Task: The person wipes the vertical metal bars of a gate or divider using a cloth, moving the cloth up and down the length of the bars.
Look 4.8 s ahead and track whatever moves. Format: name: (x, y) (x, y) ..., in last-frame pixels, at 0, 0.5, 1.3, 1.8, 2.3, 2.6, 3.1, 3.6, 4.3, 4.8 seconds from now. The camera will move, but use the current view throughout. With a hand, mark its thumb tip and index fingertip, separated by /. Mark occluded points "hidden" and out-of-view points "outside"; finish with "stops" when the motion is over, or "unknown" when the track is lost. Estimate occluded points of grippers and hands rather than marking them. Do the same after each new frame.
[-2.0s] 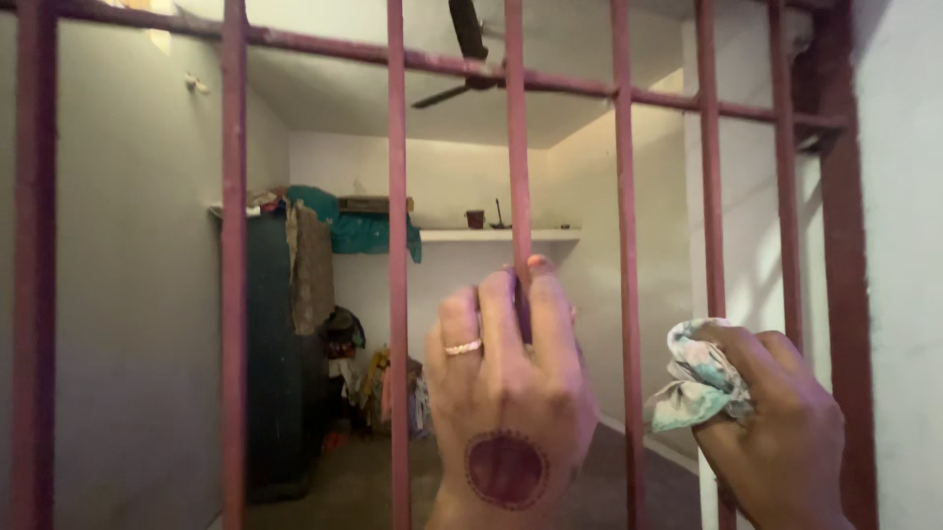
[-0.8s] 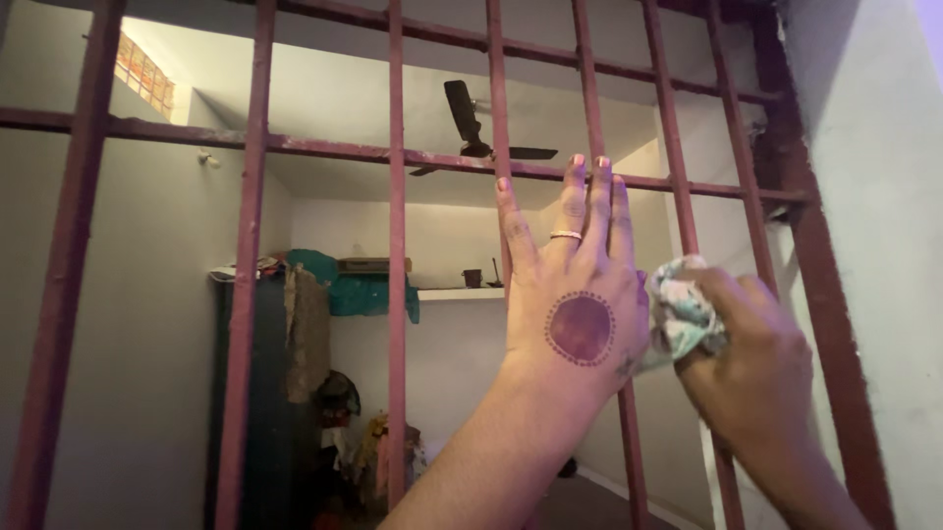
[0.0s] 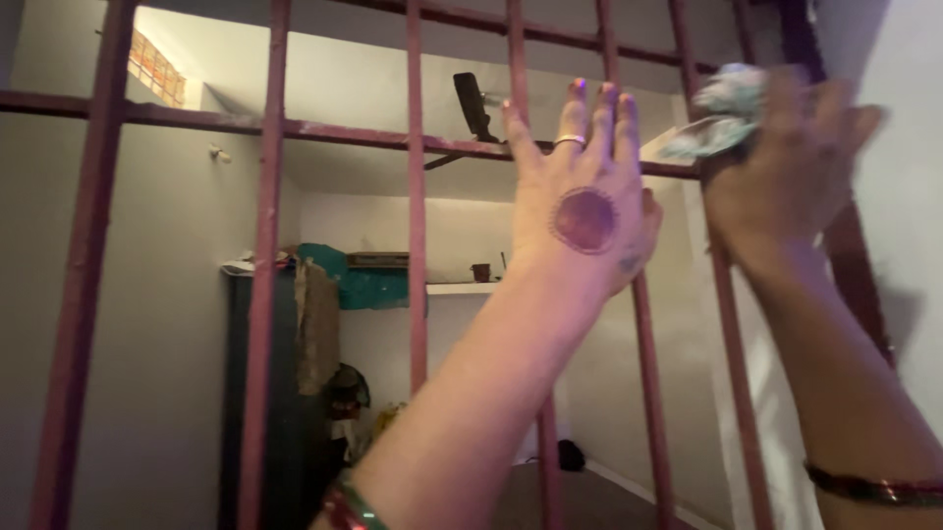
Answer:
white and pale green patterned cloth: (722, 115) (679, 131) (525, 163) (498, 169) (509, 233) (502, 231) (470, 201) (429, 161) (407, 211) (420, 188)
left hand: (640, 195)/(615, 90) (635, 176)/(598, 76) (433, 134)/(398, 46) (423, 148)/(386, 49) (422, 142)/(398, 98) unknown
right hand: (752, 154)/(764, 110) (668, 165)/(685, 112) (508, 204)/(510, 130) (505, 205)/(495, 143) (487, 263)/(501, 208) (505, 259)/(507, 212) (544, 152)/(513, 121) unknown

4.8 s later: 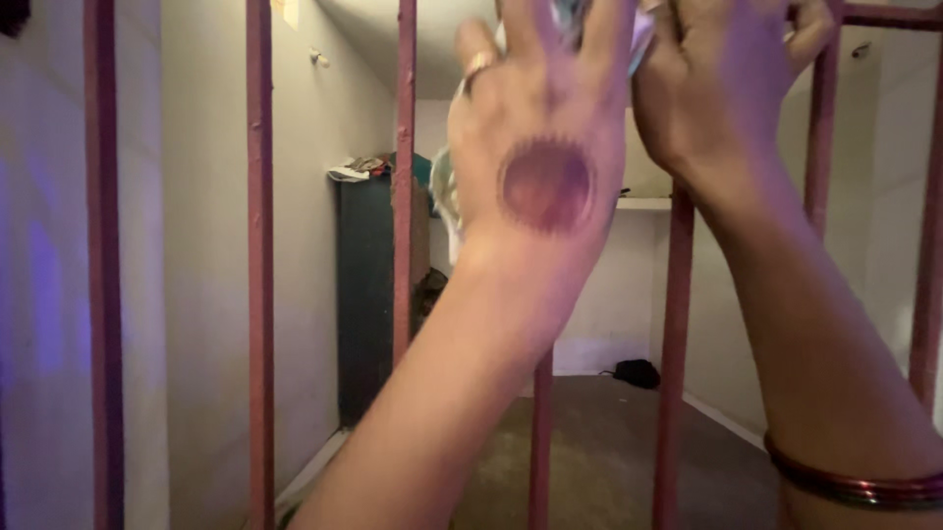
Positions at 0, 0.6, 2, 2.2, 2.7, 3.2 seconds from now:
white and pale green patterned cloth: (563, 47) (553, 57) (369, 73) (389, 45) (331, 118) (327, 97)
left hand: (594, 73)/(603, 1) (576, 82)/(590, 20) (431, 13)/outside (407, 53)/outside (431, 20)/outside (441, 46)/outside
right hand: (679, 21)/(651, 11) (669, 46)/(637, 12) (647, 48)/(632, 30) (660, 63)/(638, 54) (650, 54)/(637, 65) (654, 55)/(642, 80)

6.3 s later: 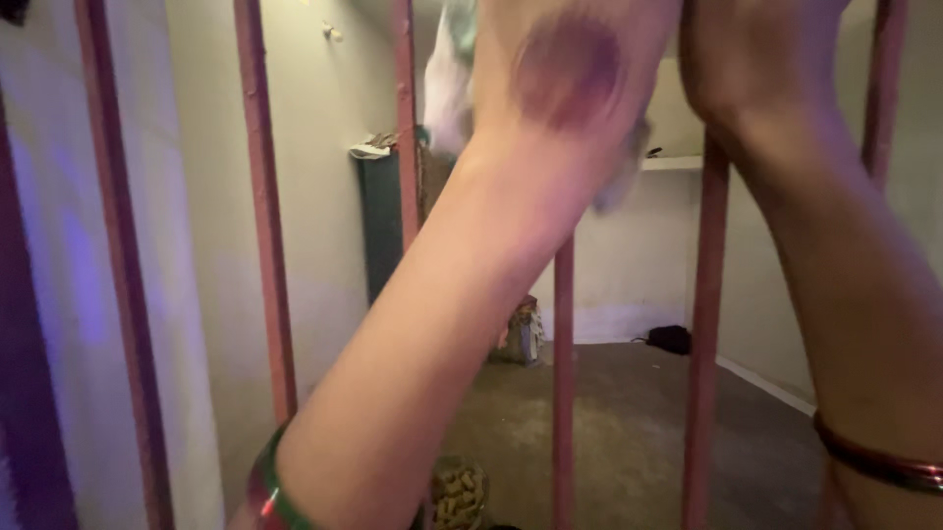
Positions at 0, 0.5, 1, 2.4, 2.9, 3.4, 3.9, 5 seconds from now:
white and pale green patterned cloth: (460, 88) (612, 38) outside outside outside outside outside outside

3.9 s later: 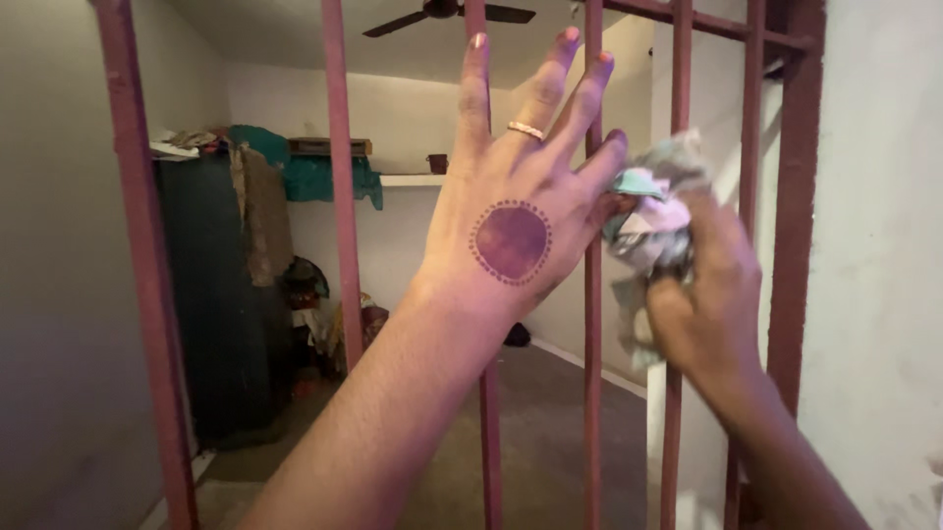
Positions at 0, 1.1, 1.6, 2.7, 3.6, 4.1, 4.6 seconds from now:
white and pale green patterned cloth: (654, 224) (736, 184) (735, 233) (727, 313) (720, 408) (723, 365) (722, 334)
left hand: (618, 202)/(603, 140) (659, 249)/(669, 170) (598, 256)/(649, 162) (599, 300)/(610, 338) (603, 345)/(599, 340) (601, 410)/(607, 418) (602, 445)/(605, 446)
right hand: (678, 261)/(666, 182) (749, 207)/(772, 153) (730, 257)/(722, 203) (741, 351)/(739, 292) (715, 424)/(721, 386) (718, 387)/(725, 352) (734, 382)/(727, 336)

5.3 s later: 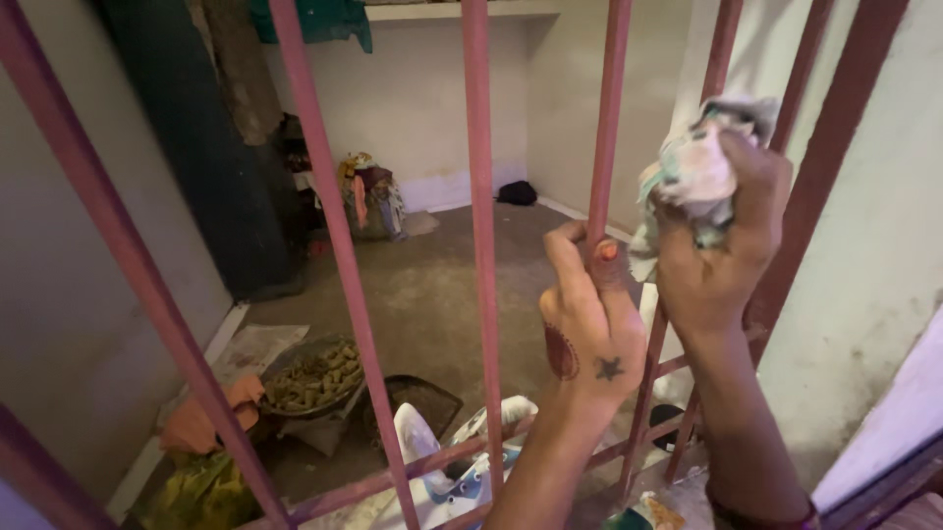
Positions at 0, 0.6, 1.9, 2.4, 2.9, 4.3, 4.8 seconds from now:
white and pale green patterned cloth: (698, 174) (677, 207) (593, 227) (572, 291) (573, 307) (446, 265) (448, 249)
left hand: (609, 242)/(598, 231) (609, 277)/(591, 259) (477, 254)/(491, 245) (475, 252)/(484, 241) (498, 269)/(477, 255) (331, 278)/(304, 217) (321, 276)/(300, 215)
right hand: (673, 195)/(712, 155) (672, 236)/(675, 188) (583, 267)/(592, 208) (568, 327)/(560, 266) (571, 345)/(560, 283) (463, 306)/(412, 230) (454, 300)/(418, 225)

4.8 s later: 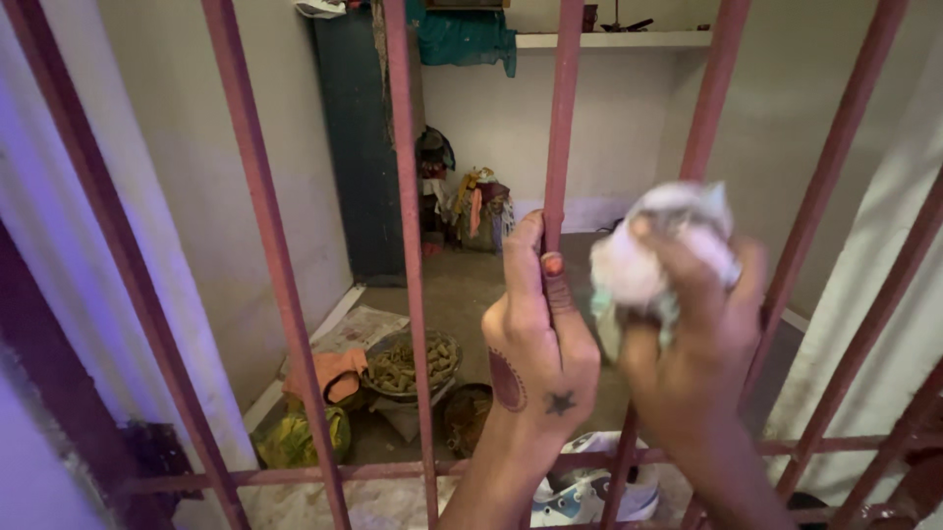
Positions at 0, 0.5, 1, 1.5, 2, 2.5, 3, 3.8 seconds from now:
white and pale green patterned cloth: (657, 256) (618, 196) (579, 169) (581, 91) (583, 124) (598, 265) (585, 276) (572, 251)
left hand: (548, 259)/(541, 208) (705, 227)/(693, 162) (647, 193)/(513, 137) (604, 91)/(522, 42) (606, 93)/(535, 91) (552, 148)/(569, 199) (568, 212)/(544, 245) (575, 180)/(526, 218)
right hand: (642, 304)/(647, 230) (880, 316)/(663, 202) (683, 193)/(645, 213) (692, 191)/(662, 237) (690, 199)/(656, 241) (685, 185)/(648, 237) (688, 197)/(655, 236) (685, 190)/(650, 235)

